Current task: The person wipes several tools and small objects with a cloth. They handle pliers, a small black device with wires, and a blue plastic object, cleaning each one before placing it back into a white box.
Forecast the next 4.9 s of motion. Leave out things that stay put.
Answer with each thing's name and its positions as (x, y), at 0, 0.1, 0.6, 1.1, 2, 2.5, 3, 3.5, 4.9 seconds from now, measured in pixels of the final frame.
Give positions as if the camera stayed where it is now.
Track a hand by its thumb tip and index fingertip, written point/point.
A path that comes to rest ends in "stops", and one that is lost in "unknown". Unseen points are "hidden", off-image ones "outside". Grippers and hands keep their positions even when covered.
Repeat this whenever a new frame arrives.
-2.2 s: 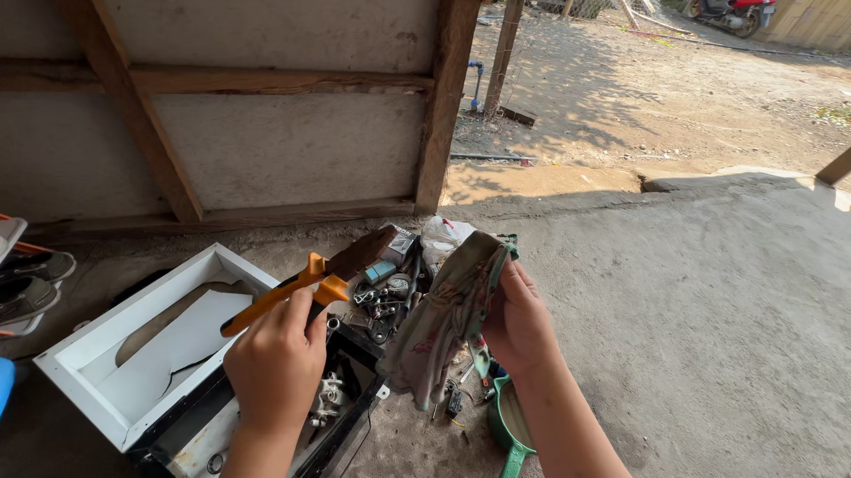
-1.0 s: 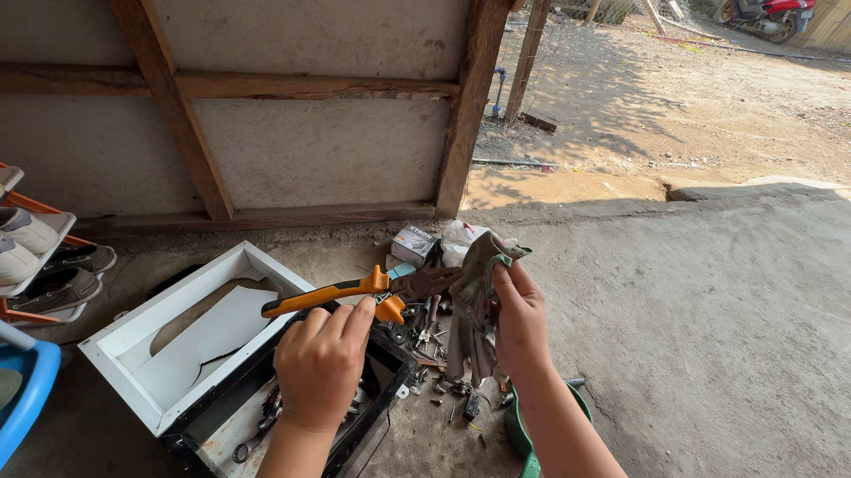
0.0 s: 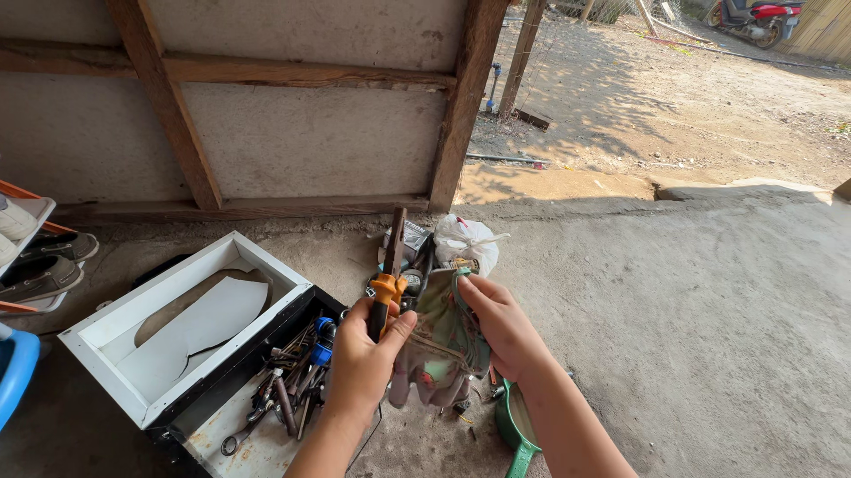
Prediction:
orange and black pliers: (386, 288) (379, 286) (390, 269) (399, 282) (436, 301) (435, 299) (427, 295) (432, 303) (419, 310)
green floral cloth: (439, 335) (436, 350) (422, 342) (459, 328) (473, 317) (470, 316) (459, 311) stops
left hand: (412, 313)/(399, 318) (406, 306)/(393, 305) (418, 288)/(405, 291) (399, 293)/(403, 307) (399, 290)/(425, 330) (403, 293)/(417, 336) (398, 292)/(414, 328) (396, 295)/(415, 337) (382, 299)/(403, 342)
right hand: (462, 280)/(442, 291) (460, 286)/(445, 297) (430, 341)/(432, 349) (492, 307)/(469, 295) (446, 312)/(457, 283) (444, 312)/(457, 288) (442, 317)/(451, 297) (443, 318)/(453, 293) (430, 326)/(443, 299)

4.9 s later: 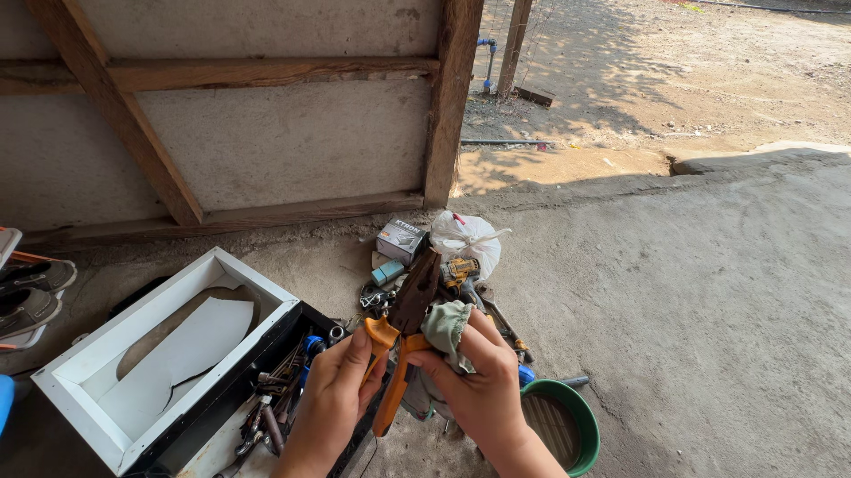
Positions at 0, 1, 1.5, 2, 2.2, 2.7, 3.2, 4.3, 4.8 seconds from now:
orange and black pliers: (398, 339) (401, 324) (392, 306) (407, 308) (406, 309) (425, 313) (419, 311) (416, 302) (417, 303)
green floral cloth: (444, 343) (431, 343) (427, 357) (433, 369) (441, 369) (440, 375) (438, 380) (425, 333) (416, 362)
left hand: (356, 329)/(385, 372) (372, 327)/(395, 364) (377, 327)/(399, 344) (410, 344)/(401, 328) (411, 345)/(398, 323) (431, 358)/(415, 329) (390, 327)/(383, 350) (397, 325)/(384, 340) (398, 324)/(385, 340)
right hand: (409, 360)/(423, 328) (433, 369)/(418, 340) (438, 361)/(423, 328) (431, 342)/(434, 321) (431, 341)/(442, 327) (438, 327)/(427, 318) (433, 327)/(440, 315) (425, 362)/(418, 343) (427, 362)/(419, 344)

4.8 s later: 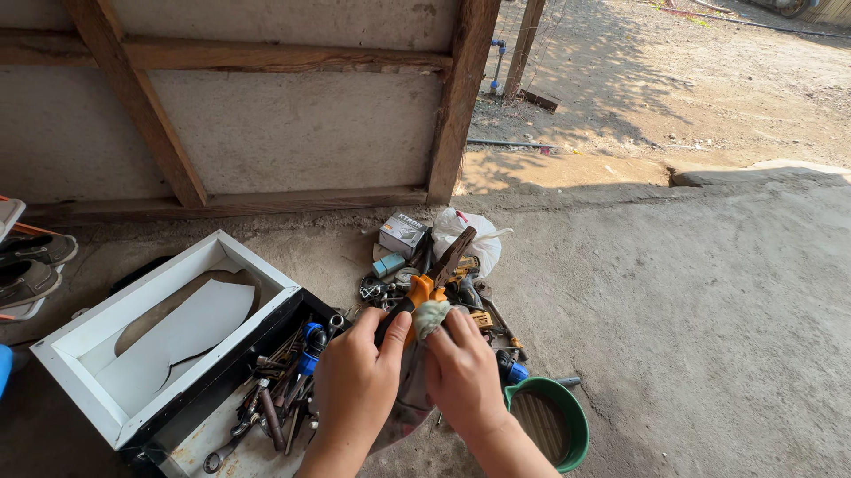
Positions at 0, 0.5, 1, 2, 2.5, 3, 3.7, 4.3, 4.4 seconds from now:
orange and black pliers: (424, 292) (359, 263) (353, 256) (413, 288) (426, 288) (427, 301) (435, 316) (417, 337) (411, 336)
green floral cloth: (420, 351) (398, 389) (406, 372) (399, 361) (420, 382) (448, 340) (491, 366) (465, 346) (460, 333)
left hand: (405, 311)/(391, 327) (343, 292)/(360, 317) (328, 290)/(355, 314) (379, 307)/(431, 314) (396, 308)/(430, 316) (414, 339)/(439, 323) (424, 341)/(451, 347) (393, 368)/(417, 359) (385, 361)/(412, 355)
right hand: (431, 351)/(424, 333) (412, 380)/(392, 353) (394, 361)/(398, 334) (414, 391)/(395, 355) (442, 399)/(423, 373) (450, 375)/(444, 350) (498, 325)/(505, 321) (496, 285)/(492, 279) (464, 301)/(461, 288)

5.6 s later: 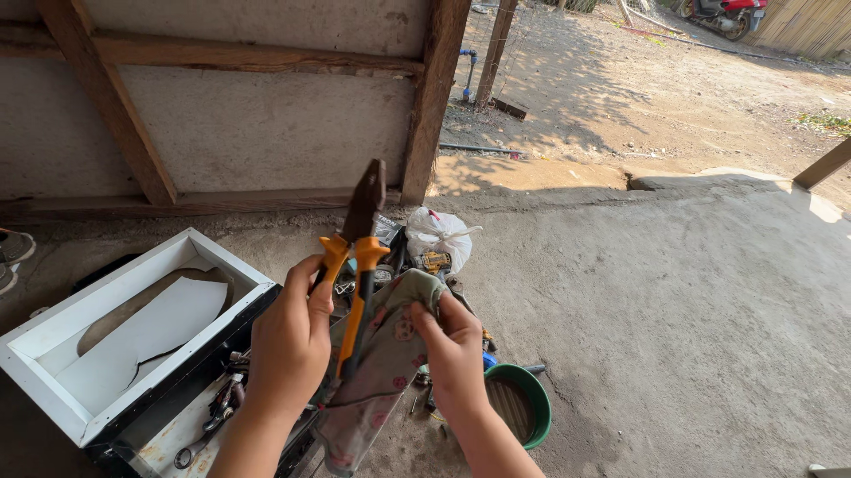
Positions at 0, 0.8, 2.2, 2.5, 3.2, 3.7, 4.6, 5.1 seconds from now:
orange and black pliers: (351, 258) (407, 296) (389, 275) (381, 275) (377, 295) (396, 309) (387, 297) (381, 307)
green floral cloth: (383, 356) (422, 349) (411, 291) (399, 330) (451, 303) (425, 357) (432, 294) (386, 291)
left hand: (328, 283)/(323, 262) (395, 313)/(384, 298) (384, 312)/(371, 294) (364, 315)/(362, 292) (352, 327)/(354, 308) (381, 349)/(369, 324) (345, 304)/(382, 320) (354, 299)/(384, 328)
right hand: (414, 308)/(407, 299) (426, 299)/(436, 306) (394, 307)/(403, 282) (395, 306)/(412, 303) (484, 267)/(477, 264) (447, 291)/(431, 286) (428, 304)/(422, 295) (388, 315)/(380, 306)

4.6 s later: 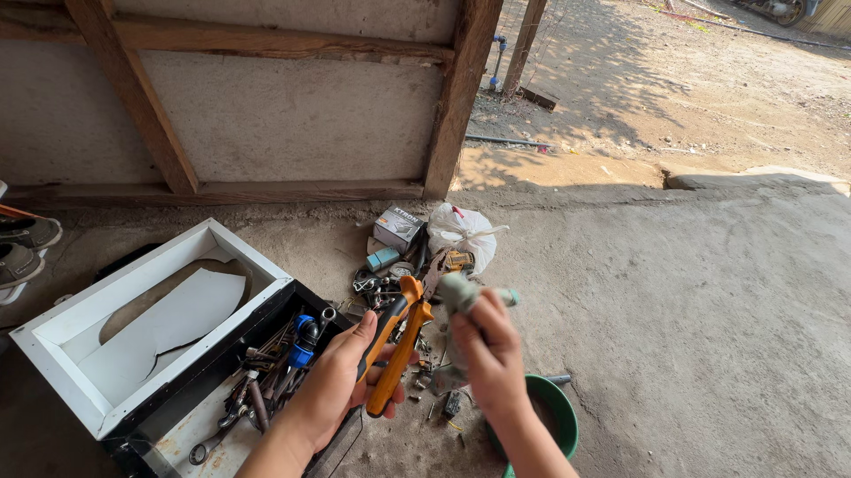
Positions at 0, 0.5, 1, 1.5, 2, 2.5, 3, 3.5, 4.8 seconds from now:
orange and black pliers: (411, 308) (404, 318) (369, 276) (410, 291) (345, 253) (358, 279) (364, 271) (393, 258) (315, 252)
green floral cloth: (459, 308) (410, 302) (388, 382) (421, 377) (397, 374) (415, 346) (393, 351) (398, 365) (393, 399)
left hand: (367, 314)/(404, 332) (376, 309)/(407, 339) (346, 294)/(377, 291) (392, 310)/(407, 291) (329, 273)/(351, 254) (340, 286)/(359, 291) (358, 279)/(394, 276) (385, 289)/(403, 279) (278, 287)/(311, 277)
right hand: (454, 318)/(449, 308) (412, 328)/(404, 318) (406, 373)/(402, 366) (429, 339)/(423, 327) (416, 371)/(405, 360) (419, 328)/(415, 308) (401, 361)/(389, 345) (409, 366)/(398, 348) (411, 352)/(409, 348)

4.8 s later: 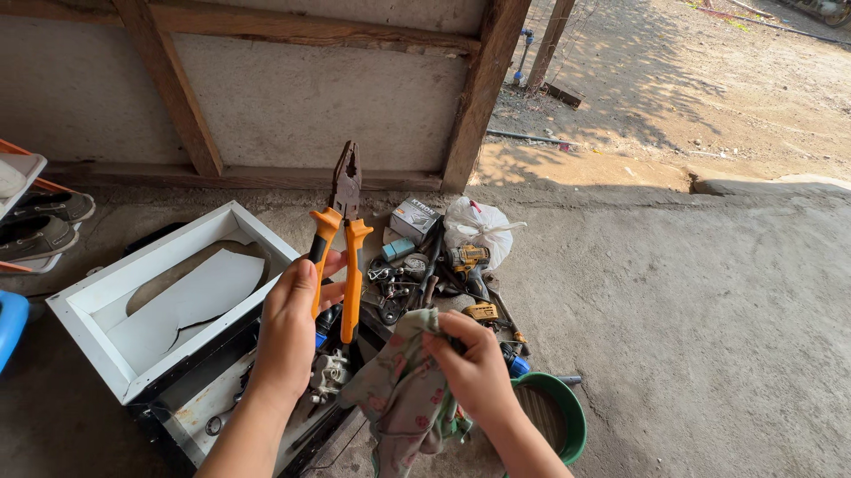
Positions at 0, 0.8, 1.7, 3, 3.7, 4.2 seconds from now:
orange and black pliers: (339, 234) (349, 339) (215, 423) hidden hidden hidden
green floral cloth: (407, 382) (442, 343) (447, 304) (424, 332) (413, 315) (392, 370)
small black device with wires: hidden hidden (367, 381) (384, 315) (390, 304) (367, 268)
left hand: (304, 264)/(335, 258) (342, 350)/(336, 349) (355, 371)/(348, 369) (360, 316)/(390, 326) (379, 311)/(403, 302) (342, 281)/(388, 266)
right hand: (427, 339)/(426, 335) (467, 295)/(459, 294) (474, 284)/(471, 280) (431, 324)/(432, 312) (410, 327)/(411, 313) (438, 297)/(435, 287)

